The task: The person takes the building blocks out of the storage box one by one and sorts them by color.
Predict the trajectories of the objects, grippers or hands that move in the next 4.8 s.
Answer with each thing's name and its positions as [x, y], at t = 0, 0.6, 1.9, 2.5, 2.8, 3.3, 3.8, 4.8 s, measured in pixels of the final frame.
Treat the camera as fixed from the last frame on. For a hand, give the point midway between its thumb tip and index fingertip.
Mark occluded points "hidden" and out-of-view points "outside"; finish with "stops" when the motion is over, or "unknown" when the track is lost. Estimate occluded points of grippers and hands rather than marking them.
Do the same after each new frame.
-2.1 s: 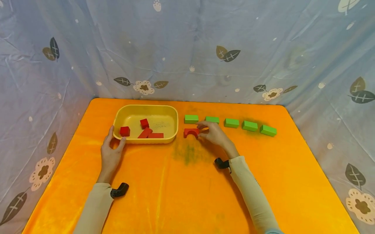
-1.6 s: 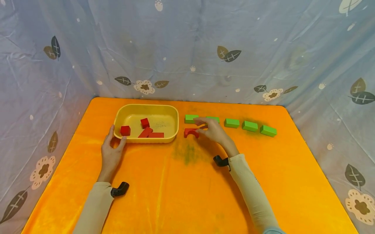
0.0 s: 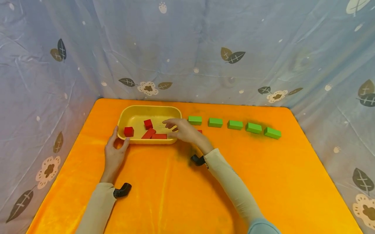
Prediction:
thick red rectangular block: [159, 136] [159, 136] [167, 129] [179, 126] [188, 125] [201, 127] [210, 131] [215, 135]
right hand: [165, 130] [159, 134] [169, 125] [182, 123] [191, 122] [204, 124] [215, 129] [219, 133]

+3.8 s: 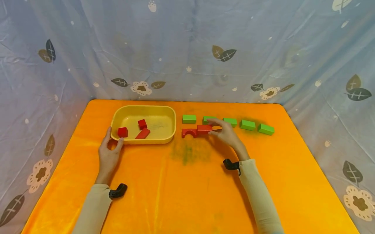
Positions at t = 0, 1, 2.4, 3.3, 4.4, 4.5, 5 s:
right hand: [209, 127] [213, 131] [206, 123] [175, 119] [147, 127] [146, 129] [142, 132]

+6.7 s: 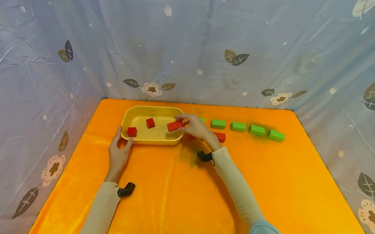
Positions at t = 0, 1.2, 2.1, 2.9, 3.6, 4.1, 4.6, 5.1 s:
flat red rectangular block: [175, 125] [204, 127] [229, 133] [238, 139] stops
right hand: [176, 124] [206, 127] [232, 133] [241, 139] [241, 137] [237, 131] [218, 124] [197, 117]

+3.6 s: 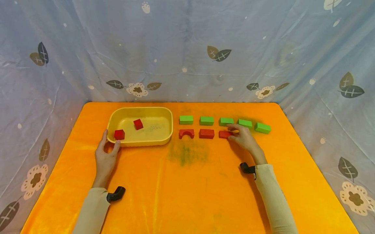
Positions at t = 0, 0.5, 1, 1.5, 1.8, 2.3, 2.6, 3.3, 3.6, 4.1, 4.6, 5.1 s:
red cube: [138, 124] [138, 124] [138, 124] [138, 124] [138, 124] [138, 124] [138, 124] [139, 125] [142, 123] [153, 121] [168, 119] [186, 117]
right hand: [229, 132] [224, 127] [206, 120] [184, 115] [171, 116] [149, 118] [141, 121] [137, 121] [140, 118] [153, 116] [168, 114] [187, 113]

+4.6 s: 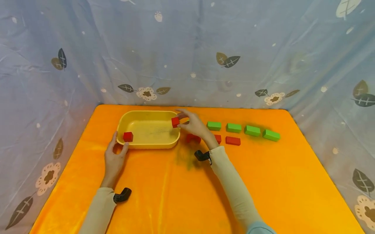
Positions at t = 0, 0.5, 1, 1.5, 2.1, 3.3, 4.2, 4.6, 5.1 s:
red cube: [176, 122] [193, 121] [215, 125] [239, 133] [248, 142] hidden [248, 142] stops
right hand: [176, 118] [194, 117] [217, 121] [243, 128] [252, 138] [231, 129] [188, 123] [158, 125] [139, 131]

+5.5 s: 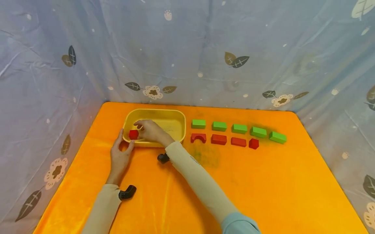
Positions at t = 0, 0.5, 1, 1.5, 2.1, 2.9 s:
red cube: [134, 135] [136, 132] [149, 127] [161, 123] [197, 122] [248, 133]
right hand: [135, 131] [136, 131] [149, 124] [162, 119] [199, 119] [253, 130]

